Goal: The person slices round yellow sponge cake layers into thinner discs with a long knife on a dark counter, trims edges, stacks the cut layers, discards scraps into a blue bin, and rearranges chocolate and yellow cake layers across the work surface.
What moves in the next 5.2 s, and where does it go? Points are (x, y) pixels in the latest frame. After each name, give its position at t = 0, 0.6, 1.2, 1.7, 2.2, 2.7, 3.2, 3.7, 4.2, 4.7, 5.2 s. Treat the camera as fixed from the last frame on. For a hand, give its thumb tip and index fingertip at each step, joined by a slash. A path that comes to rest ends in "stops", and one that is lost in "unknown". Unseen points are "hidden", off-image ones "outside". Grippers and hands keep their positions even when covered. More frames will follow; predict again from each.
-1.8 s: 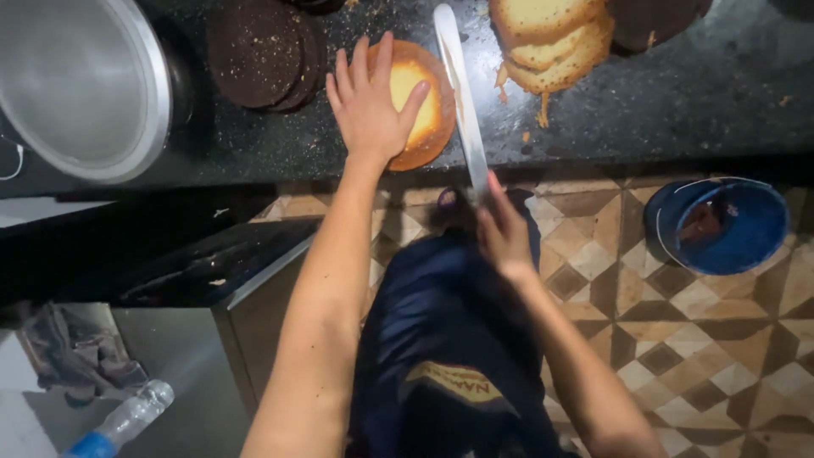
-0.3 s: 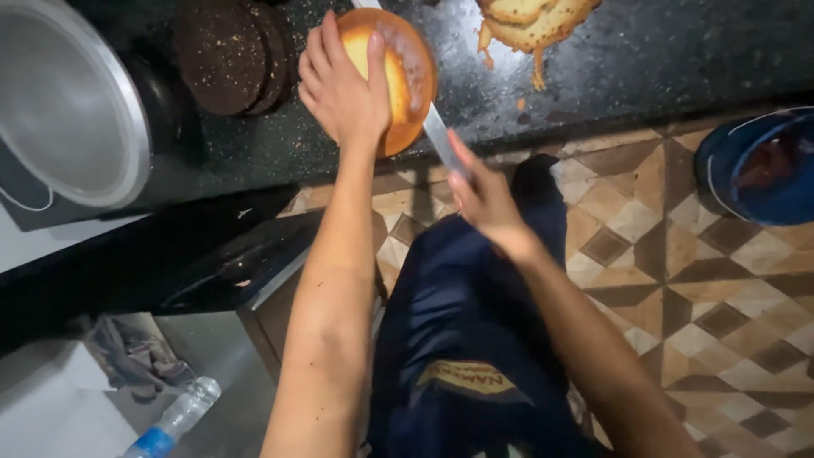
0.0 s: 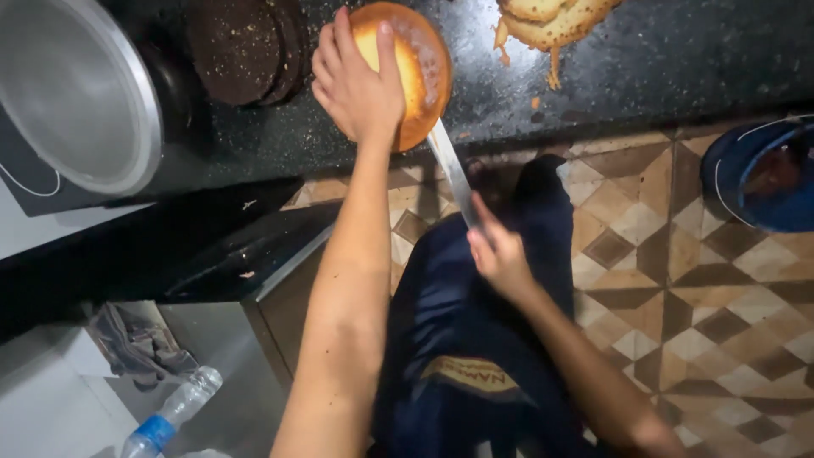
long steel cake knife: (452, 172) (456, 147) (457, 103) (442, 114) (412, 130) (386, 194) (488, 122) (467, 101) (455, 108) (470, 88) (464, 156)
large yellow sponge cake: (392, 76) (389, 78) (381, 71) (375, 69) (369, 68) (376, 66) (365, 59) (376, 71) (383, 73) (389, 65) (393, 76)
left hand: (387, 35)/(343, 13) (395, 49)/(346, 5) (383, 56)/(332, 12) (365, 72)/(313, 61) (347, 80)/(306, 65) (426, 110)/(342, 47) (198, 50)/(129, 29) (414, 57)/outside (412, 55)/outside (386, 77)/(316, 58) (406, 60)/(362, 16)
right hand: (472, 233)/(475, 195) (482, 214)/(486, 170) (468, 157)/(470, 105) (450, 147)/(453, 99) (429, 178)/(428, 129) (435, 238)/(421, 200) (507, 217)/(517, 168) (484, 179)/(493, 130) (471, 188)/(478, 142) (489, 156)/(496, 109) (485, 216)/(485, 171)

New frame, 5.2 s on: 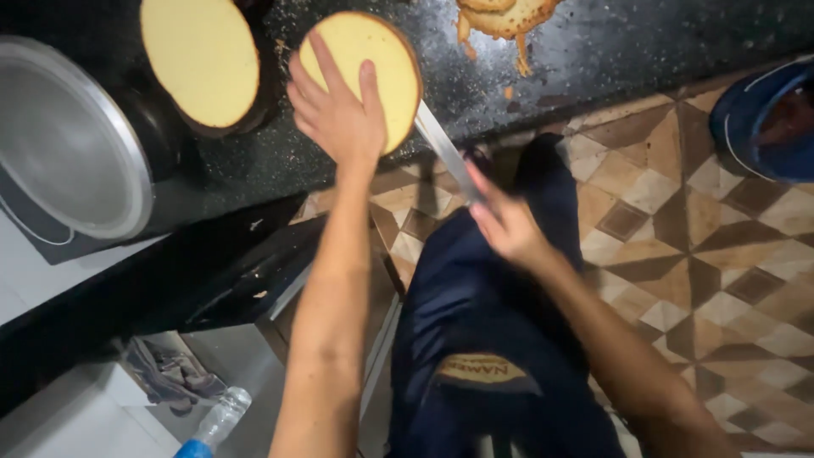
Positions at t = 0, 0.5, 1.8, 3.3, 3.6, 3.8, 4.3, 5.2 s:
long steel cake knife: (445, 153) (457, 158) (404, 192) outside outside outside outside outside
large yellow sponge cake: (360, 84) (373, 90) (364, 87) hidden hidden outside outside outside
left hand: (373, 65)/(322, 28) (384, 72)/(335, 24) (357, 78)/(299, 74) unknown
right hand: (475, 209)/(469, 164) (489, 221)/(482, 175) (464, 244)/(449, 213) outside outside outside outside outside

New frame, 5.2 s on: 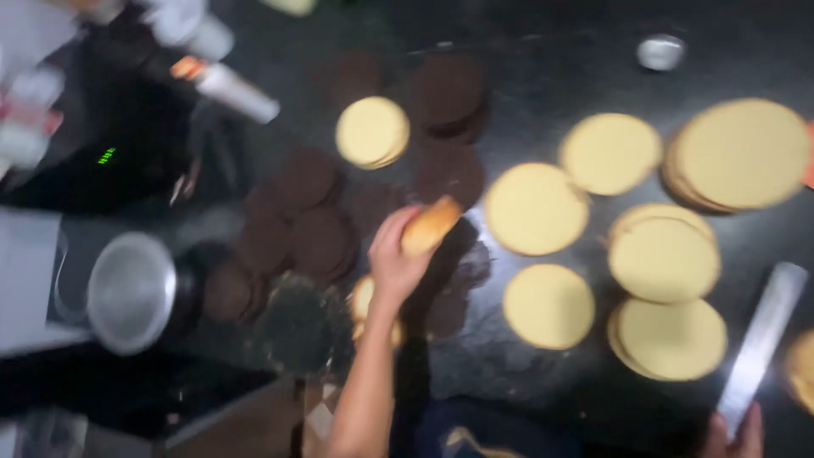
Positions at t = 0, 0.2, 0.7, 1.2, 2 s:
long steel cake knife: (757, 356) (719, 333) (359, 366) (336, 360) (331, 404)
small golden sponge cake: (430, 225) (293, 334) (281, 354) stops
left hand: (432, 237)/(415, 207) (304, 347)/(295, 326) (303, 362)/(271, 330) (310, 351)/(284, 326) (303, 346)/(282, 323)
right hand: (714, 414)/(741, 403) (678, 408)/(691, 406) (379, 431)/(385, 399) (351, 407)/(353, 375) (345, 445)/(344, 413)

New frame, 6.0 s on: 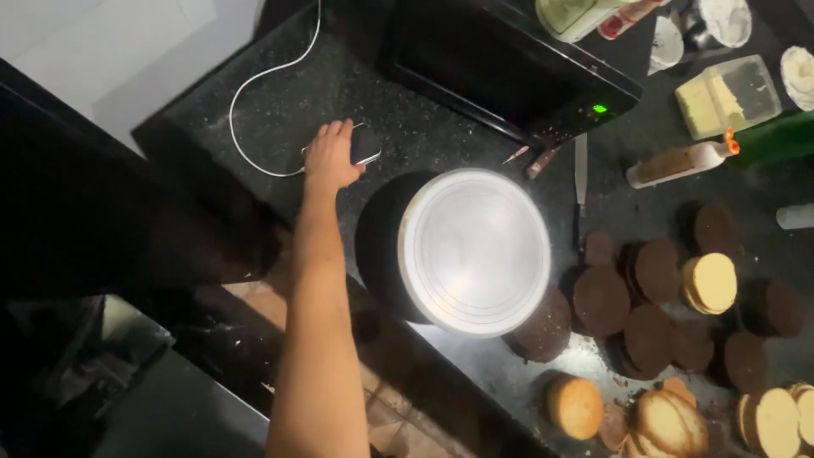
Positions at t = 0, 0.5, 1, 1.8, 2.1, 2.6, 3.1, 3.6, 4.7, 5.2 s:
long steel cake knife: hidden hidden outside (595, 457) (590, 457) (577, 456) outside outside outside outside
small golden sponge cake: (575, 407) (575, 407) (573, 403) (607, 444) (598, 441) (601, 440) (593, 434) (600, 441) (587, 432) (584, 433)
left hand: (361, 166)/(352, 127) (495, 457)/(491, 420) (573, 410)/(543, 372) (598, 444)/(616, 411) (594, 438)/(602, 403) (596, 431)/(607, 402) (592, 423)/(599, 397) outside/(608, 418) (590, 430)/(605, 399) (590, 427)/(603, 398)

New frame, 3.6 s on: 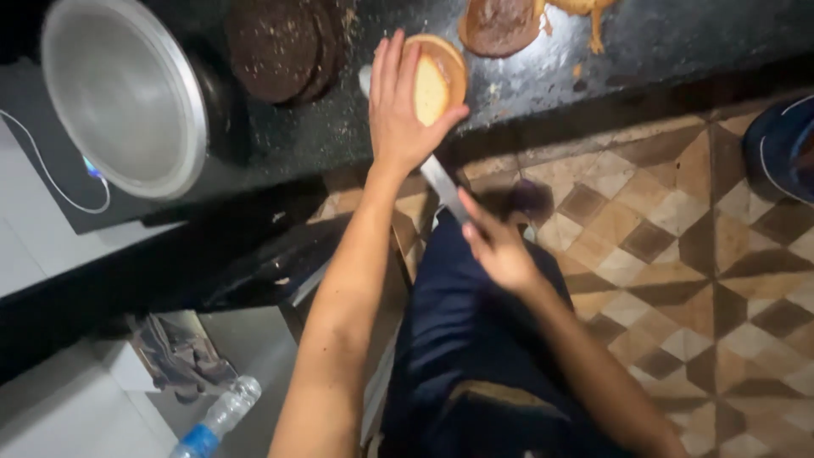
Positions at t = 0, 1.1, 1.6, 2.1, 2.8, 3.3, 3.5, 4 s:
long steel cake knife: (432, 172) (489, 136) (462, 142) (442, 184) (531, 180) (599, 85) (576, 55) outside
small golden sponge cake: (429, 80) (430, 79) (433, 82) (428, 80) (431, 75) (442, 81) (441, 87) (462, 29)
small pale sponge disc: hidden (334, 129) (334, 129) (334, 129) (366, 128) hidden hidden hidden
left hand: (465, 109)/(413, 43) (438, 70)/(414, 16) (434, 68)/(412, 18) (429, 65)/(404, 24) (361, 124)/(339, 116) (433, 95)/(425, 40) (441, 88)/(417, 33) (468, 11)/outside
right hand: (468, 226)/(465, 189) (504, 220)/(511, 182) (478, 215)/(486, 175) (467, 237)/(467, 202) (556, 264)/(566, 225) (552, 183)/(560, 144) (579, 176)/(604, 129) outside

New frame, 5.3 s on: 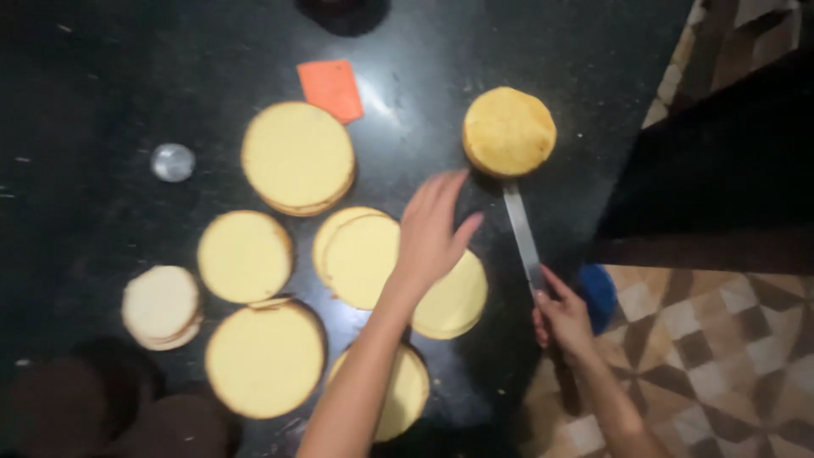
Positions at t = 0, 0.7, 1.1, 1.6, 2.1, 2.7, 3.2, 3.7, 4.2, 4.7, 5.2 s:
long steel cake knife: (528, 248) (463, 310) outside outside outside outside outside outside outside outside outside
medium golden sponge cake: (509, 132) (392, 227) outside outside outside outside outside outside outside outside outside
left hand: (475, 215)/(459, 168) (341, 255)/(353, 232) outside outside outside outside outside outside outside outside outside
right hand: (538, 292)/(541, 264) (538, 395)/(531, 369) unknown

